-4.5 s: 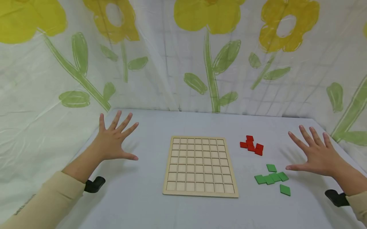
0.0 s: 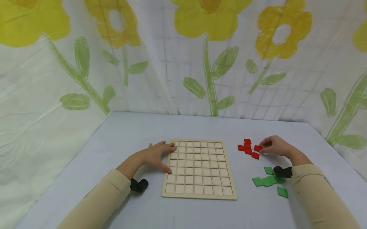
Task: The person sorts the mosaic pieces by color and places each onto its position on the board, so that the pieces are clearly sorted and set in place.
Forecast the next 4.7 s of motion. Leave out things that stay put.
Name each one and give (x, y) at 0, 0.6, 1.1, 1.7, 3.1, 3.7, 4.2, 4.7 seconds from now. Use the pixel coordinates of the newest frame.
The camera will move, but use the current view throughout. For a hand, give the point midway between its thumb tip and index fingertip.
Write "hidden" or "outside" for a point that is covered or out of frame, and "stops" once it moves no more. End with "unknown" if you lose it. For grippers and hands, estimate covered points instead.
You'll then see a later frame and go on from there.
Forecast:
red square mosaic tile: (257, 148) (256, 143) (239, 145) (218, 145) (177, 154) (174, 154) stops
right hand: (257, 150) (254, 145) (240, 145) (218, 146) (176, 155) (173, 155) (173, 155) (178, 152)

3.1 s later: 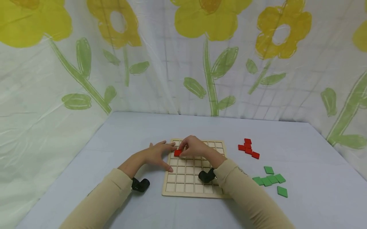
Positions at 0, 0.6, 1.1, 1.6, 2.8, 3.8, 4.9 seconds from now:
right hand: (177, 154) (174, 155) (174, 155) (179, 152) (221, 146) (249, 148) (256, 157)

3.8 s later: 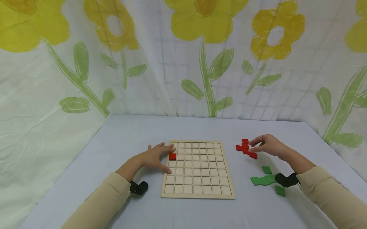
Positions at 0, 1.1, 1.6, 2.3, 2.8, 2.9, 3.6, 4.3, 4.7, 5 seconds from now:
red square mosaic tile: (253, 156) (254, 155) (254, 155) (253, 157) (251, 156) (252, 156) (251, 156) (234, 149) (220, 149) (210, 145)
right hand: (247, 148) (254, 157) (254, 157) (253, 151) (250, 159) (250, 159) (250, 159) (233, 151) (219, 151) (209, 147)

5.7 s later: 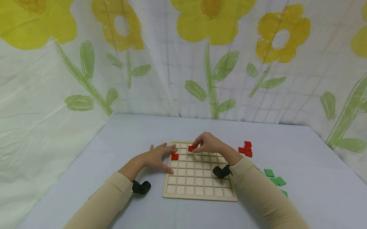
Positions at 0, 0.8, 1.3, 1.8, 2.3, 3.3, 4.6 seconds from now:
red square mosaic tile: (192, 149) (183, 153) (182, 155) stops
right hand: (189, 150) (181, 154) (180, 157) (181, 158) (180, 157) (196, 148) (235, 148)

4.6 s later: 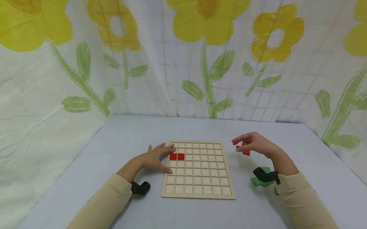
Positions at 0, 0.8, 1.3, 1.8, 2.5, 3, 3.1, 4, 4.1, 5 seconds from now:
red square mosaic tile: (247, 153) (247, 153) (246, 153) (246, 152) (246, 152) (247, 152) (248, 152) (234, 148) (231, 147) (205, 151)
right hand: (232, 146) (244, 148) (246, 151) (246, 151) (246, 154) (246, 154) (247, 153) (234, 149) (230, 150) (204, 152)

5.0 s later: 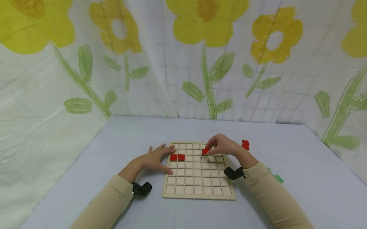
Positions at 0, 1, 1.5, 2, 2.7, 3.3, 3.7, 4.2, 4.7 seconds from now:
red square mosaic tile: (205, 151) (190, 157) stops
right hand: (204, 153) (188, 157) (187, 158) (187, 158) (203, 151) (226, 145) (235, 145) (238, 148) (237, 149)

